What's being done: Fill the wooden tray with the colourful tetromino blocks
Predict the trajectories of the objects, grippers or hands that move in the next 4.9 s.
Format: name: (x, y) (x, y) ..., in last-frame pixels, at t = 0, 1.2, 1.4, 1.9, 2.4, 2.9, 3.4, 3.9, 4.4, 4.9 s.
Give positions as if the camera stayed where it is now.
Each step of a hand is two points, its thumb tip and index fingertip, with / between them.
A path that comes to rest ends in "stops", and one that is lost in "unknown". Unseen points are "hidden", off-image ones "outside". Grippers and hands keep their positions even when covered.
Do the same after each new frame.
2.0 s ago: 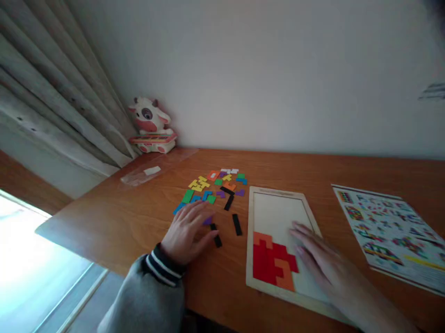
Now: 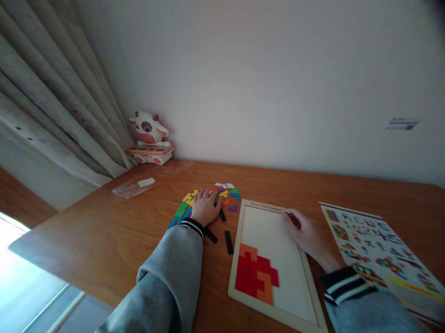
orange U-shaped block: hidden (219, 194) (233, 202) (268, 230) (273, 231) (267, 234) (254, 245) stops
left hand: (222, 199)/(219, 193) (223, 197)/(222, 188) (240, 203)/(240, 201) (266, 226)/(259, 223) (269, 229)/(263, 226) (262, 226)/(260, 224) (250, 235)/(252, 236) (245, 224)/(250, 225) (228, 209)/(229, 203) (230, 209)/(230, 206)
right hand: (285, 215)/(279, 213) (286, 215)/(281, 215) (283, 218)/(278, 215) (273, 225)/(268, 228) (277, 227)/(273, 221) (270, 233)/(268, 230) (265, 245)/(257, 240) (266, 242)/(257, 235) stops

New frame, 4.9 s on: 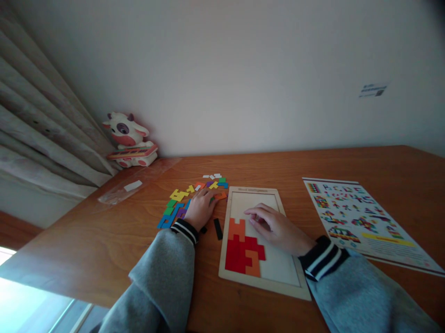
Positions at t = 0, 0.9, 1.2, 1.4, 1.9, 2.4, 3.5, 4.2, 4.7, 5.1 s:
orange notched block: (219, 196) (221, 196) (220, 195) (218, 195) (254, 214) (272, 258) (272, 273) stops
left hand: (217, 198)/(217, 195) (221, 202)/(223, 199) (219, 197)/(220, 195) (216, 197)/(218, 194) (245, 226)/(256, 223) (257, 263)/(265, 253) (253, 271)/(265, 262) (222, 215)/(230, 200) (213, 194)/(214, 185) (204, 193)/(205, 189)
right hand: (252, 220)/(244, 216) (252, 220)/(245, 215) (252, 220)/(246, 215) (252, 220)/(245, 214) (252, 220)/(248, 205) (275, 265)/(266, 253) (277, 271)/(268, 261) (268, 201)/(264, 197) (276, 198)/(275, 193) (276, 199)/(275, 194)

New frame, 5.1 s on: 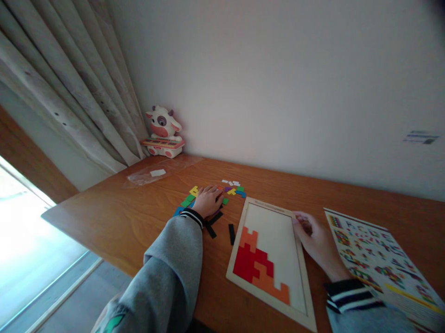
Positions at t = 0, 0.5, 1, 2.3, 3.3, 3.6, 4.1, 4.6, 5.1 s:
orange stepped block: hidden hidden (218, 193) (299, 269) (299, 276) stops
left hand: (223, 196)/(223, 193) (223, 196)/(222, 197) (222, 197)/(219, 185) (278, 258)/(279, 259) (276, 283)/(285, 276) (267, 239)/(272, 238) (244, 206)/(248, 198) (240, 203)/(240, 201) (243, 205)/(246, 194)
right hand: (295, 220)/(293, 215) (294, 220)/(293, 215) (295, 221)/(294, 215) (290, 267)/(297, 271) (284, 280)/(286, 270) (281, 239)/(282, 247) (289, 234)/(284, 226) stops

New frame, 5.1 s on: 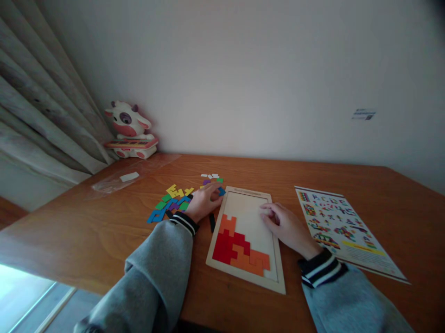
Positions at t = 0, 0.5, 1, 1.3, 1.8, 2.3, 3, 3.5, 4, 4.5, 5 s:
blue L-shaped block: (221, 191) (262, 235) (272, 258) (272, 267) (272, 268) (269, 278) stops
wooden puzzle tray: (247, 232) (247, 232) (247, 232) (247, 232) (247, 232) (247, 232) (248, 233) (257, 235) (259, 237) (244, 237) (244, 237)
small purple block: hidden hidden hidden hidden hidden hidden hidden (225, 196) (224, 197) (216, 196) (208, 196)
left hand: (221, 197)/(223, 185) (257, 242)/(267, 224) (258, 253)/(259, 231) (257, 252)/(259, 235) (257, 254)/(260, 235) (256, 234)/(258, 227) (216, 187)/(216, 187) (217, 197)/(221, 196) (223, 211)/(228, 203) (206, 201)/(212, 198) (172, 202)/(176, 201)
right hand: (263, 215)/(261, 209) (261, 228)/(258, 215) (271, 255)/(271, 249) (268, 265)/(270, 259) (265, 266)/(272, 254) (264, 244)/(272, 252) (267, 202)/(269, 199) (274, 202)/(272, 199) (276, 202)/(274, 200) (273, 203)/(271, 201) (272, 204)/(270, 202)

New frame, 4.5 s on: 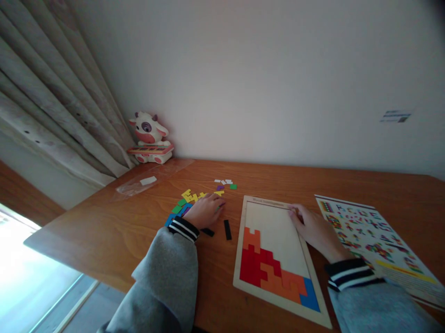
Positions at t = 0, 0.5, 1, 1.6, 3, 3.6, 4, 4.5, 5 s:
blue zigzag block: hidden hidden hidden hidden (256, 233) (264, 241) (259, 248) stops
left hand: (222, 207)/(227, 204) (188, 206)/(192, 205) (186, 205)/(192, 204) (201, 207)/(205, 205) (249, 233)/(256, 234) (244, 235)/(243, 238) (245, 237)/(243, 241) (246, 238)/(245, 241) (253, 240)/(253, 238)
right hand: (292, 212)/(290, 210) (290, 213)/(289, 211) (291, 213)/(289, 210) (290, 213)/(289, 210) (264, 237)/(252, 227) (266, 237)/(266, 239) (262, 245)/(263, 248) (260, 244)/(260, 247) (260, 235)/(253, 232)

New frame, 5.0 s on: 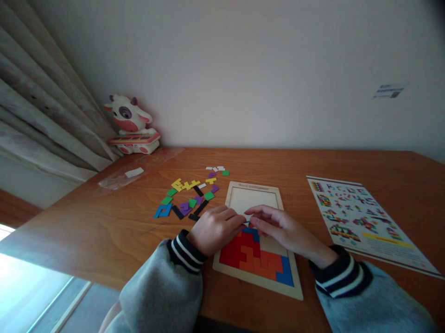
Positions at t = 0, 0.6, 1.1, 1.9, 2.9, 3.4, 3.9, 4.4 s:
small blue L-shaped block: hidden (249, 206) (249, 209) (247, 209) (249, 207) (248, 211) (248, 211) (243, 218)
left hand: (244, 225)/(244, 223) (235, 210)/(239, 204) (239, 214)/(242, 214) (239, 215)/(244, 209) (232, 212)/(240, 205) (241, 218)/(245, 215) (232, 218)/(231, 220) (232, 218)/(231, 220)
right hand: (252, 220)/(244, 217) (257, 208)/(256, 208) (254, 212)/(251, 209) (252, 214)/(251, 207) (252, 214)/(250, 208) (251, 220)/(247, 208) (251, 208)/(248, 206) (244, 214)/(243, 213)

